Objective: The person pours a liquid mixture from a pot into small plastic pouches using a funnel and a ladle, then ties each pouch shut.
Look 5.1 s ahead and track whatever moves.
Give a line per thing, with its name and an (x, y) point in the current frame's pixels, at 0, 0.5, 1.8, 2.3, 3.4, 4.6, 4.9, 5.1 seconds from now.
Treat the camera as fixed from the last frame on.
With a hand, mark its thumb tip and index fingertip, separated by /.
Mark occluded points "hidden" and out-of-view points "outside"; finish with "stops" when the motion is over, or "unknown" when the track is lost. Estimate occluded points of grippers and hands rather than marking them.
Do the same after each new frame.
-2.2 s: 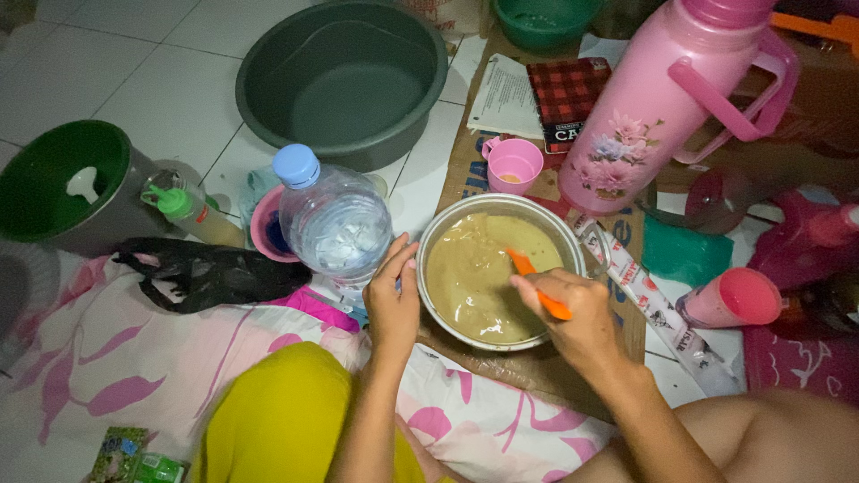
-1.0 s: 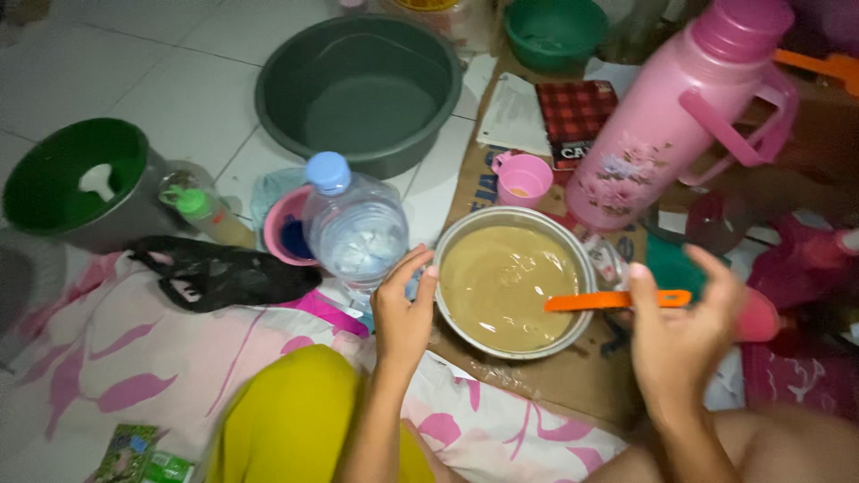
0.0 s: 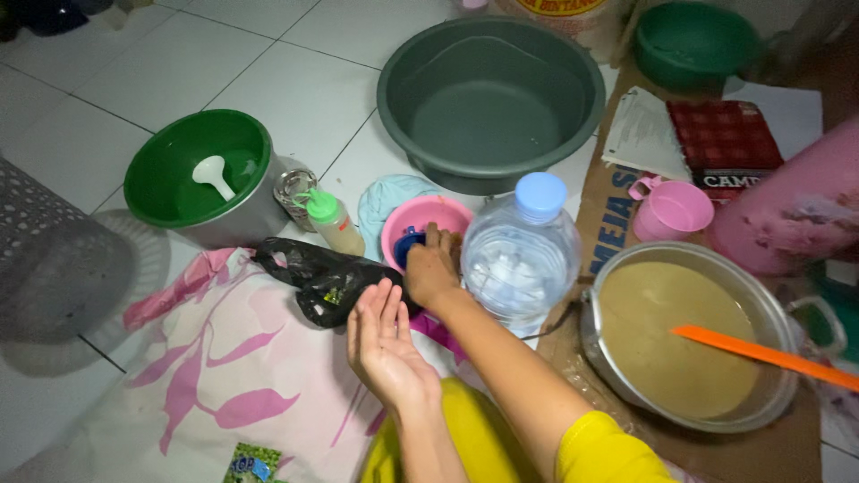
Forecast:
blue funnel: (409, 247) (388, 231) (788, 409) (722, 358) (696, 190) (738, 209) stops
red-and-white printed pouch packet: (856, 398) (856, 398) (856, 398) (856, 398) (828, 353) outside (852, 303) outside
left hand: (359, 309)/(370, 287) (351, 311)/(362, 293) (756, 392)/(746, 354) (693, 341)/(679, 325) (683, 190)/(667, 185) outside outside outside
right hand: (414, 272)/(417, 256) (404, 225)/(400, 216) (836, 398)/(839, 387) outside outside outside outside outside

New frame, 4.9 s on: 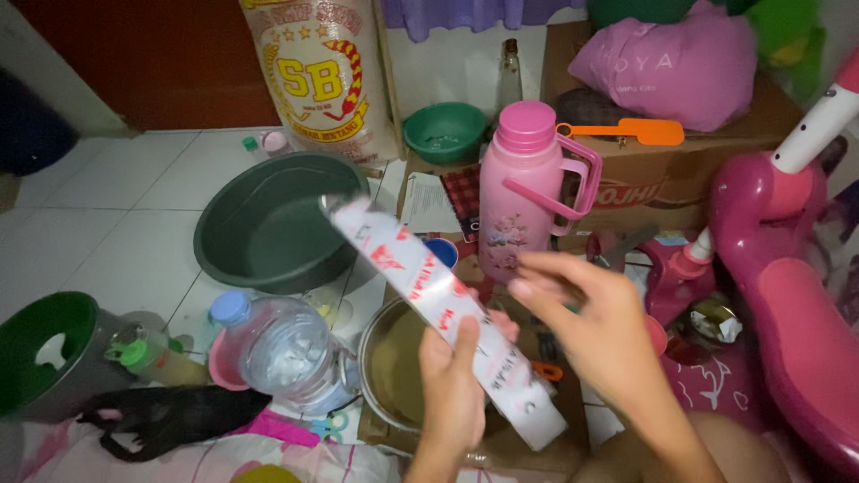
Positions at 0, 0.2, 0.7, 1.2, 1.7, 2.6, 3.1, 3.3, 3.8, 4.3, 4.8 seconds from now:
red-and-white printed pouch packet: (443, 315) (473, 348) (498, 324) (519, 293) (485, 270) (596, 359) (557, 353) stops
bunch of clear plastic pouches: hidden hidden (630, 436) (679, 403) (768, 403) (805, 372) outside outside outside (548, 453) outside
single clear plastic pouch: hidden hidden hidden hidden hidden hidden hidden hidden hidden (477, 429) (430, 428)
left hand: (466, 319)/(473, 303) (435, 306)/(441, 283) (480, 290)/(483, 270) (504, 264)/(512, 252) (475, 249)/(487, 241) (589, 291)/(604, 303) outside/(539, 459) outside (497, 467)/(493, 462) (468, 438)/(452, 405) (396, 394)/(369, 369)
right hand: (516, 297)/(517, 268) (557, 382)/(547, 359) (590, 405)/(578, 404) (700, 448)/(698, 437) outside/(839, 478) (763, 383)/(744, 370) (572, 476)/outside outside outside (599, 424)/(591, 404) (475, 462)/(475, 452)

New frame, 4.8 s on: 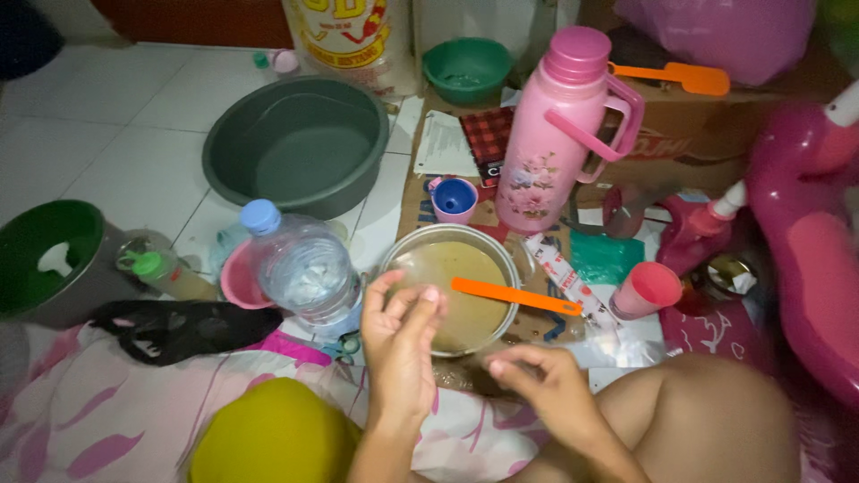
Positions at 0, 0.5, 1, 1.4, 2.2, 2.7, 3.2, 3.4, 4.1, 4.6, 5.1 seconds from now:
blue funnel: (454, 196) (454, 196) (454, 196) (454, 196) (454, 196) (454, 196) (454, 196) (452, 185) (448, 188) (452, 179) (427, 266)
single clear plastic pouch: (454, 335) (465, 348) (456, 370) (463, 375) (460, 378) (450, 390) (391, 326) (379, 320) (372, 321) (381, 321) (400, 334)
left hand: (430, 297)/(401, 273) (381, 332)/(381, 307) (420, 360)/(399, 313) (453, 384)/(453, 381) (458, 384)/(450, 375) (473, 411)/(468, 389) (421, 327)/(384, 344) (409, 317)/(377, 336) (400, 315)/(375, 334) (410, 319)/(378, 336) (433, 342)/(401, 350)
right hand: (490, 371)/(488, 365) (547, 359)/(540, 347) (485, 351)/(489, 349) (471, 371)/(465, 352) (461, 391)/(468, 380) (455, 399)/(449, 397) (457, 194)/(455, 197) (443, 198)/(460, 193) (438, 207)/(452, 176) (465, 183)/(469, 178) (468, 289)/(465, 272)

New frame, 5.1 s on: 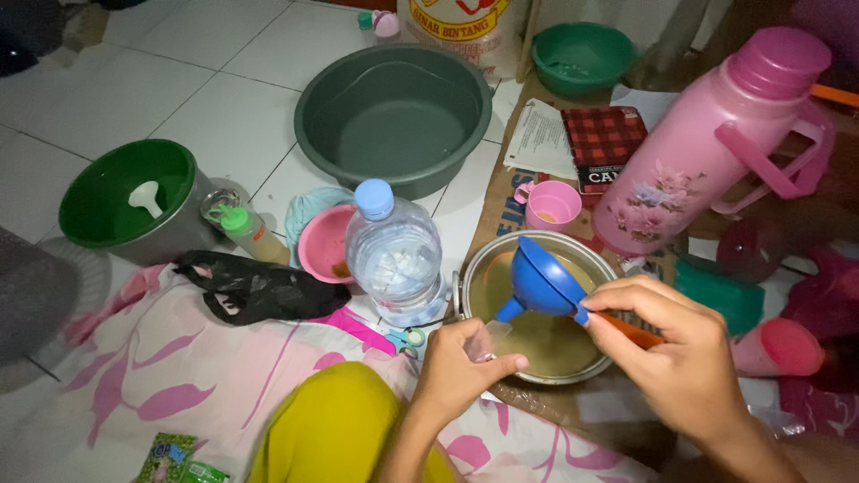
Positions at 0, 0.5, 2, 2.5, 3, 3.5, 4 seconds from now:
orange ladle: (631, 331) hidden (591, 314) (580, 306) (607, 300) (631, 324) (631, 345)
blue funnel: (542, 283) (530, 309) (457, 307) (452, 303) stops
single clear plastic pouch: (483, 346) (492, 356) (456, 390) stops
left hand: (521, 363)/(482, 364) (526, 371)/(506, 359) (469, 354)/(469, 332) (464, 350)/(463, 325) (465, 351)/(462, 324) (462, 348)/(462, 323) (460, 345)/(458, 325)
right hand: (593, 321)/(593, 301) (579, 346)/(576, 329) (637, 324)/(627, 310) (600, 330)/(598, 311) (659, 342)/(652, 320) (709, 364)/(695, 348) (717, 371)/(706, 353)

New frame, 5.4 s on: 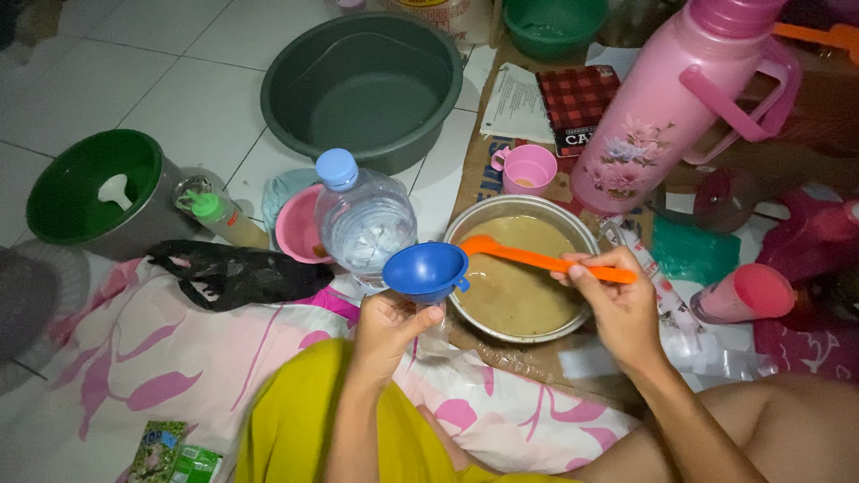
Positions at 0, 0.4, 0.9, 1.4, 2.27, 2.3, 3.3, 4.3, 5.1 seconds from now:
orange ladle: (544, 262) (554, 265) (543, 297) (561, 273) (564, 284) (564, 288) (526, 273) (616, 302) (624, 282)
right hand: (581, 269)/(584, 264) (563, 280)/(561, 268) (558, 308)/(554, 294) (573, 287)/(571, 273) (570, 287)/(571, 275) (570, 289)/(572, 278) (536, 291)/(536, 274) (689, 314)/(678, 310) (695, 331)/(691, 311)

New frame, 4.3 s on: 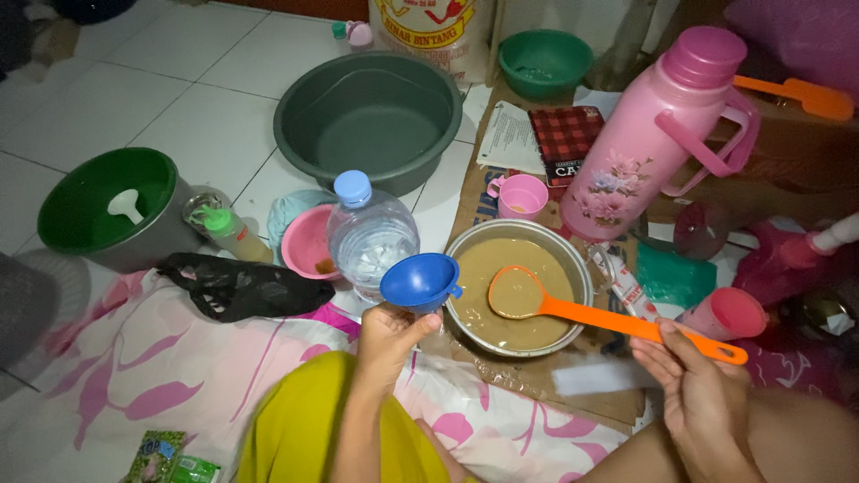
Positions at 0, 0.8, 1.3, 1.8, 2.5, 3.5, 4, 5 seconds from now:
orange ladle: (604, 319) (611, 297) (564, 321) (583, 316) (575, 306) (637, 298) (771, 207) (766, 268)
blue funnel: (419, 282) (418, 282) (417, 281) (415, 281) (414, 269) (438, 247) (463, 234) (469, 230)
single clear plastic pouch: (431, 358) (430, 358) (428, 359) (429, 357) (437, 347) (451, 342) (460, 333) (464, 329)
left hand: (436, 319)/(431, 299) (436, 320)/(431, 299) (434, 320)/(430, 296) (433, 320)/(429, 299) (437, 310)/(431, 287) (452, 292)/(448, 277) (471, 282)/(466, 267) (483, 275)/(479, 249)
right hand: (670, 330)/(661, 326) (675, 341)/(671, 323) (601, 342)/(599, 326) (646, 334)/(638, 327) (619, 349)/(619, 330) (717, 297)/(711, 290) outside outside

